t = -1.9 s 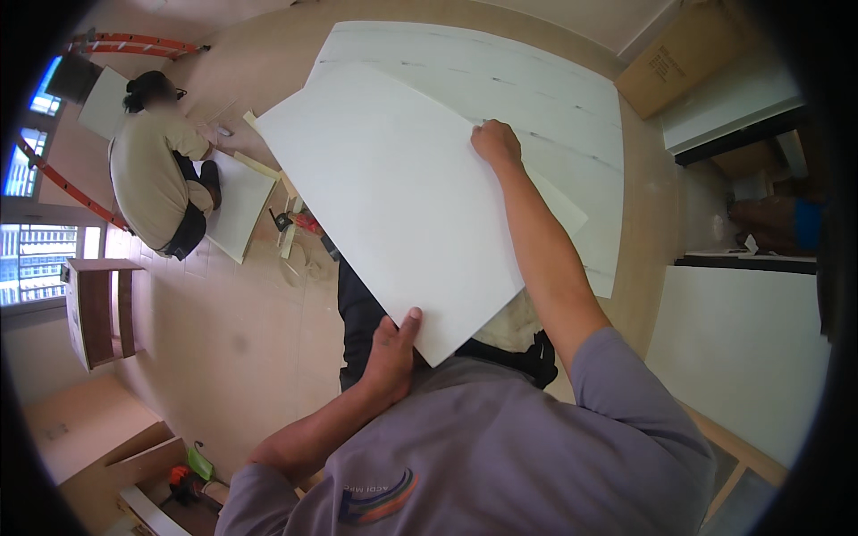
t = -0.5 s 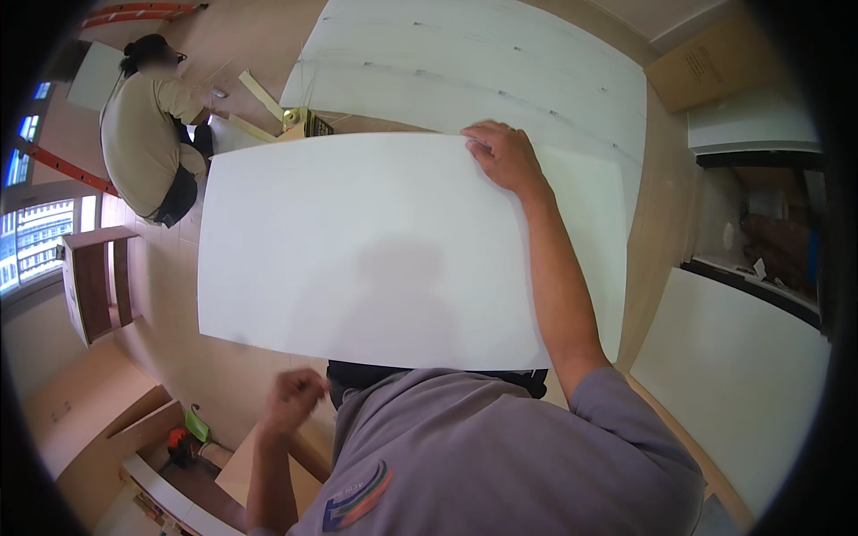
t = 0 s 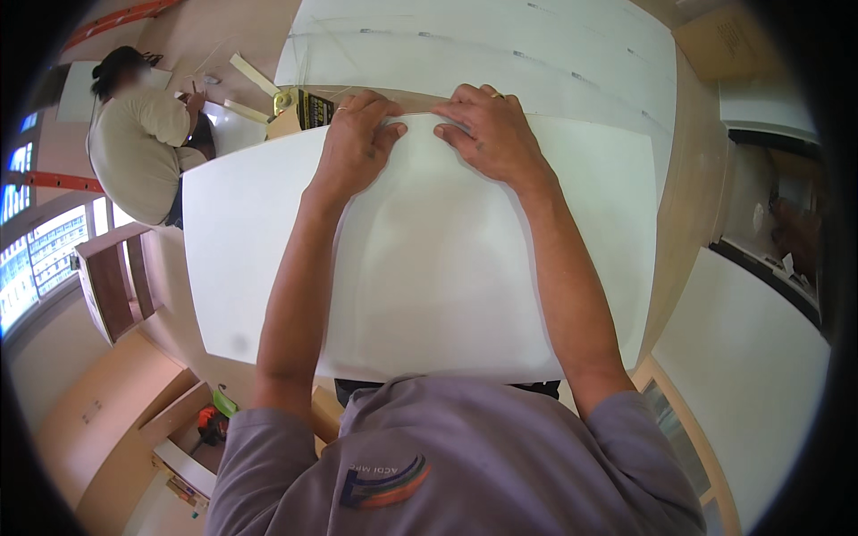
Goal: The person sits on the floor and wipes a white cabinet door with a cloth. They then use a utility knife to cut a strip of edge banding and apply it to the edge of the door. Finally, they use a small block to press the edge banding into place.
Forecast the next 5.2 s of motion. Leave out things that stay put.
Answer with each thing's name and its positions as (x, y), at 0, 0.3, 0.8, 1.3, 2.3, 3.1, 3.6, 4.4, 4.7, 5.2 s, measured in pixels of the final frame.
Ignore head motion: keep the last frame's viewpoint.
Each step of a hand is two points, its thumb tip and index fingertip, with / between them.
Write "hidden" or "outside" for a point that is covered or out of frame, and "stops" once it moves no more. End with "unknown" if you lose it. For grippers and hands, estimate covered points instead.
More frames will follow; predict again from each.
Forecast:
white cabinet door: (422, 248) (428, 246) (415, 251) (432, 247) (381, 257) (385, 251) (412, 250) (482, 247) (441, 240) (415, 250)
left hand: (394, 129)/(398, 113) (406, 119)/(412, 114) (369, 137)/(371, 124) (374, 141)/(377, 126) (377, 140)/(373, 122) (250, 162)/(249, 167) (365, 131)/(365, 133) (403, 122)/(403, 122) (413, 126)/(417, 118) (470, 158)/(452, 110)
right hand: (444, 132)/(438, 116) (441, 131)/(433, 124) (431, 131)/(423, 125) (414, 150)/(406, 124) (445, 134)/(435, 119) (436, 137)/(423, 122) (430, 137)/(417, 125) (523, 145)/(535, 124) (597, 146)/(608, 136) (542, 131)/(534, 112)

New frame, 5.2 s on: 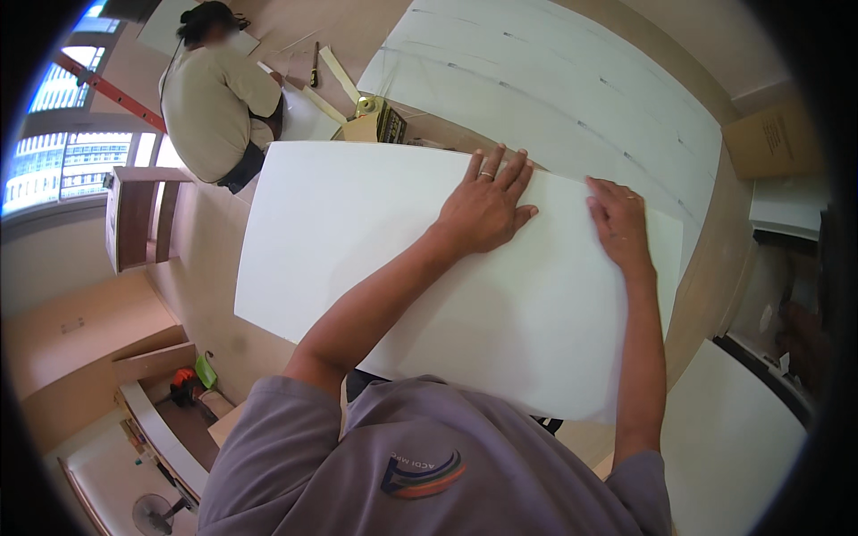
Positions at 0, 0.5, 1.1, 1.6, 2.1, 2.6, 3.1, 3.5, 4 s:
white cabinet door: (463, 275) (435, 264) (431, 256) (441, 260) (470, 268) (496, 276) (485, 273) (460, 269) (453, 273)
left hand: (533, 208)/(527, 162) (444, 171)/(426, 137) (433, 156)/(428, 152) (438, 169)/(431, 147) (442, 167)/(437, 143) (440, 164)/(439, 141) (494, 175)/(484, 153) (569, 201)/(564, 179) (454, 176)/(442, 150)
right hand: (596, 199)/(593, 182) (518, 161)/(520, 161) (445, 177)/(454, 145) (451, 186)/(461, 150) (543, 207)/(557, 175) (624, 232)/(640, 208) (626, 220)/(628, 200) (618, 207)/(614, 192) (604, 203)/(599, 184)

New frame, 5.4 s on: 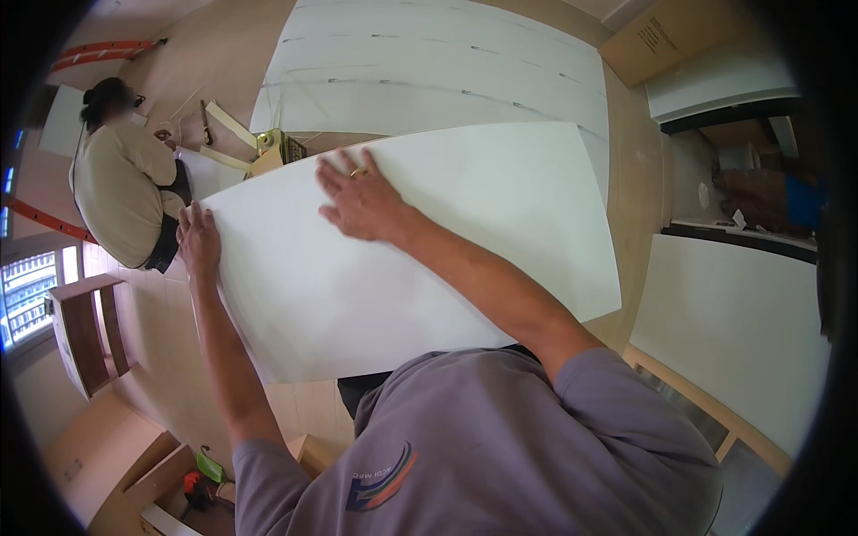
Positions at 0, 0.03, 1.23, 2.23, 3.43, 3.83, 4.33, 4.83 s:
white cabinet door: (409, 248) (408, 247) (432, 235) (413, 246) (478, 170) (421, 131) (423, 166) (480, 170)
white cloth: hidden hidden (560, 319) (560, 319) (560, 319) (496, 275) (62, 220) (107, 221)
left hand: (206, 211)/(192, 201) (208, 211)/(195, 200) (307, 231)/(285, 241) (292, 249)/(266, 241) (180, 194)/(178, 190) (483, 309)/(493, 296) (84, 195)/(86, 180) (111, 159)/(109, 159)
right hand: (332, 205)/(327, 171) (323, 219)/(316, 187) (622, 192)/(629, 177) (493, 103)/(505, 105) (555, 20)/(635, 58) (503, 9)/(578, 10) (534, 98)/(587, 43) (673, 159)/(710, 122)

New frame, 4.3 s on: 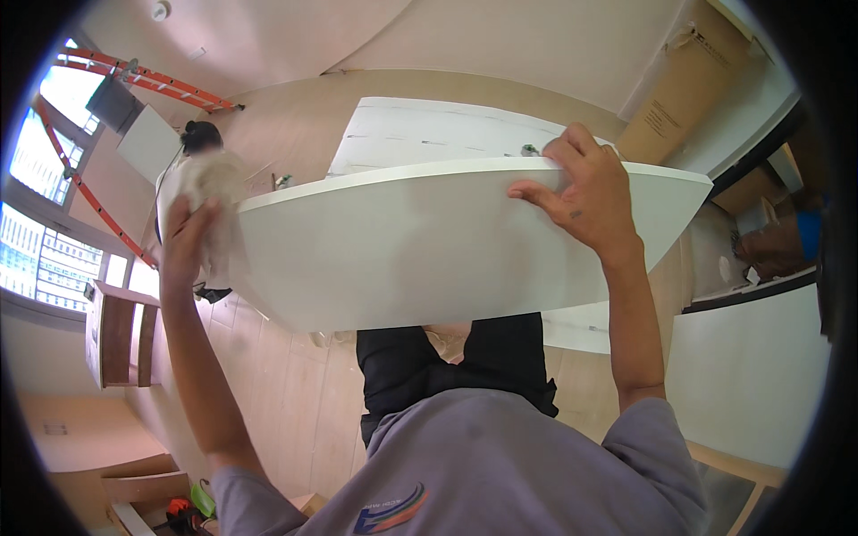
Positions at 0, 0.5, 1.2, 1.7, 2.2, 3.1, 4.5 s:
white cabinet door: (449, 241) (488, 249) (478, 245) (453, 251) (530, 254) (507, 259) (505, 243)
white cloth: (212, 208) (244, 225) (480, 134) (274, 182) (463, 176) (585, 237) (684, 169)
left hand: (210, 206)/(207, 198) (237, 192)/(228, 192) (565, 134)/(557, 128) (275, 159)/(285, 154) (574, 159)/(587, 121) (456, 246)/(459, 207) (456, 246)/(425, 212)
right hand: (513, 197)/(547, 155) (626, 224)/(658, 185) (606, 203)/(642, 170) (605, 216)/(638, 182) (594, 222)/(643, 199) (573, 214)/(581, 131) (633, 119)/(627, 114)

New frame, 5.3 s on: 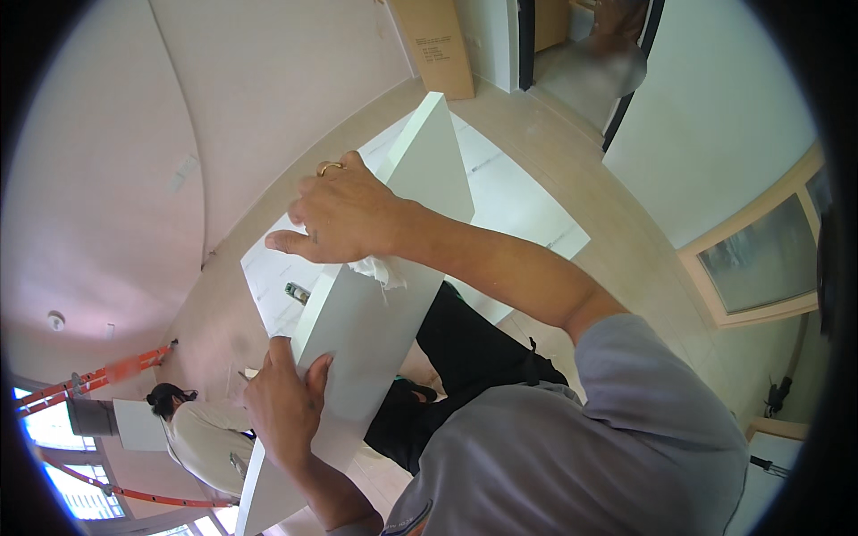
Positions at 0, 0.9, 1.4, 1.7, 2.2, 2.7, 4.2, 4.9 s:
white cabinet door: (362, 315) (339, 336) (338, 332) (335, 333) (329, 320) (324, 320) (317, 373) (325, 367)
white cloth: (375, 268) (373, 220) (354, 260) (390, 189) (301, 337) (263, 319) (225, 427) (273, 305)
left hand: (326, 359)/(288, 354) (319, 348)/(285, 353) (321, 343)/(283, 346) (316, 345)/(280, 350) (281, 328)/(221, 278) (260, 324)/(225, 285) (216, 434)/(209, 431) (284, 313)/(254, 318)
right hand: (290, 245)/(313, 217) (284, 220)/(297, 202) (256, 274)/(279, 237) (310, 182)/(302, 172) (203, 309)/(203, 267) (289, 214)/(284, 206) (331, 229)/(303, 205) (337, 226)/(308, 203)

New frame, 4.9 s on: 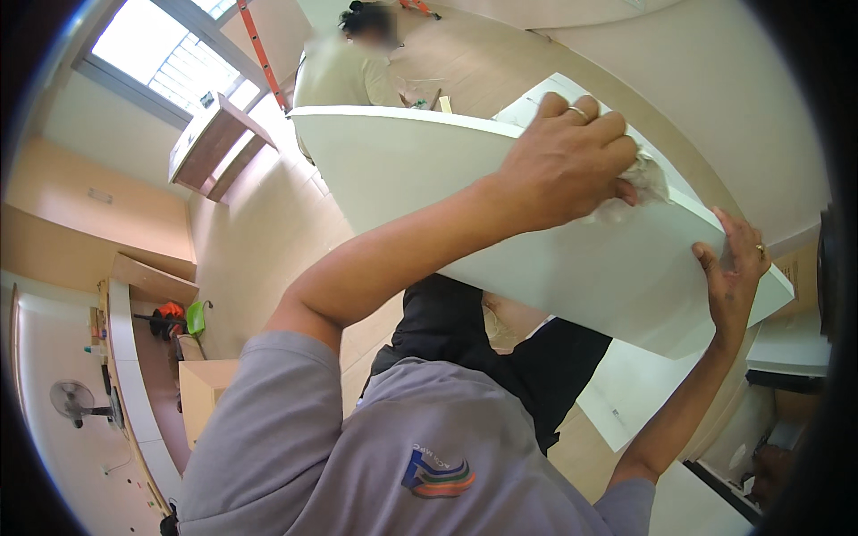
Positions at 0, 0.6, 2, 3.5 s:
white cabinet door: (536, 228) (533, 224) (523, 205) (538, 258)
white cloth: (635, 185) (361, 108) (361, 235) (391, 217)
left hand: (626, 198)/(615, 157) (371, 109)/(355, 94) (361, 215)/(371, 196) (421, 204)/(409, 207)
right hand: (698, 249)/(717, 213) (703, 245)/(719, 209) (725, 254)/(741, 229) (633, 283)/(643, 268)

